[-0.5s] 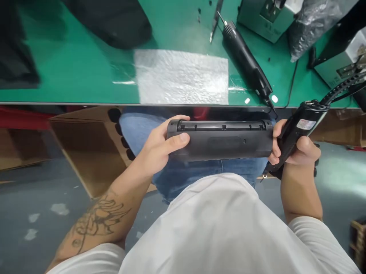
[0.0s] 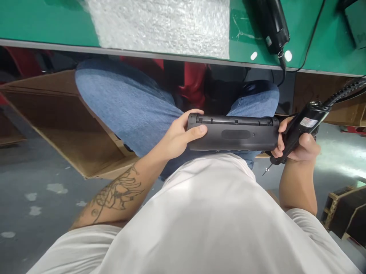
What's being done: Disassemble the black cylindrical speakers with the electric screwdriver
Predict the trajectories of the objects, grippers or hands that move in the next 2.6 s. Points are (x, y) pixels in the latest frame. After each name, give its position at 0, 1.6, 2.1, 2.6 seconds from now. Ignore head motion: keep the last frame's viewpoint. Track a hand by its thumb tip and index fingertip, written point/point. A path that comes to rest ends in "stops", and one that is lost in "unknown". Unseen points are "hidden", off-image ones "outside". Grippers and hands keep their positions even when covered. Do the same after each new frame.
black cylindrical speaker: (233, 132) (254, 149) (247, 149) (184, 38)
black corded electric screwdriver: (297, 133) hidden (319, 118) (284, 81)
left hand: (210, 129)/(204, 115) (221, 188)/(233, 208) (213, 180)/(220, 178) unknown

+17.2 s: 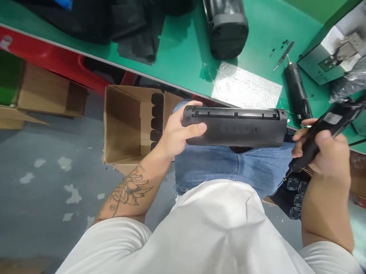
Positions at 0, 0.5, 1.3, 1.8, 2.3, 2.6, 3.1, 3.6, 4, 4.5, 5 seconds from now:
black cylindrical speaker: (234, 126) (237, 143) (260, 173) stops
black corded electric screwdriver: (321, 133) (301, 147) (312, 193) (302, 191) (300, 187) (299, 187) (298, 188) stops
left hand: (205, 126)/(202, 106) (207, 140)/(205, 127) (248, 165)/(239, 153) (247, 163)/(237, 152) (249, 163)/(237, 151) (249, 164)/(238, 151) (249, 165)/(238, 151) (248, 165)/(239, 151) (248, 164)/(238, 151) (248, 164)/(238, 151) (247, 172)/(238, 150)
right hand: (320, 134)/(303, 123) (280, 158)/(278, 143) (296, 192)/(291, 184) (288, 191)/(285, 183) (287, 191)/(285, 184) (287, 192)/(285, 187) (288, 193)/(284, 189) (288, 192)/(282, 187) (288, 192)/(281, 185) (288, 191)/(281, 186) (286, 197)/(284, 193)

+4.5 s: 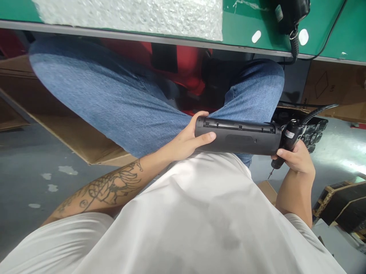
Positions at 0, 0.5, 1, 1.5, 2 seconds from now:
black cylindrical speaker: (238, 136) (238, 138) (234, 147) (231, 149) (218, 101)
black corded electric screwdriver: (287, 142) (287, 145) (283, 150) (281, 152) (302, 123)
left hand: (216, 134)/(209, 114) (218, 144)/(209, 114) (208, 169)/(209, 125) (206, 170)/(204, 129) (166, 108)/(157, 66)
right hand: (274, 151)/(271, 141) (271, 158)/(274, 148) (265, 169)/(270, 153) (264, 172)/(263, 154) (283, 133)/(281, 109)

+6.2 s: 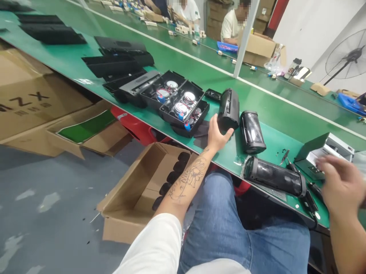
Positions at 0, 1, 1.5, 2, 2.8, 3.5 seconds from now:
black curved speaker shell: (229, 109) (229, 109) (218, 107) (218, 105) (217, 106) (215, 108)
black perforated grille panel: hidden hidden (236, 116) (247, 121) (277, 135) (196, 200)
left hand: (233, 130)/(217, 114) (244, 130)/(225, 107) (221, 124)/(207, 109) (215, 119)/(205, 109) (220, 119)/(206, 111) (182, 195)/(206, 182)
right hand: (321, 162)/(316, 159) (231, 84)/(239, 95) (231, 84)/(231, 95) unknown

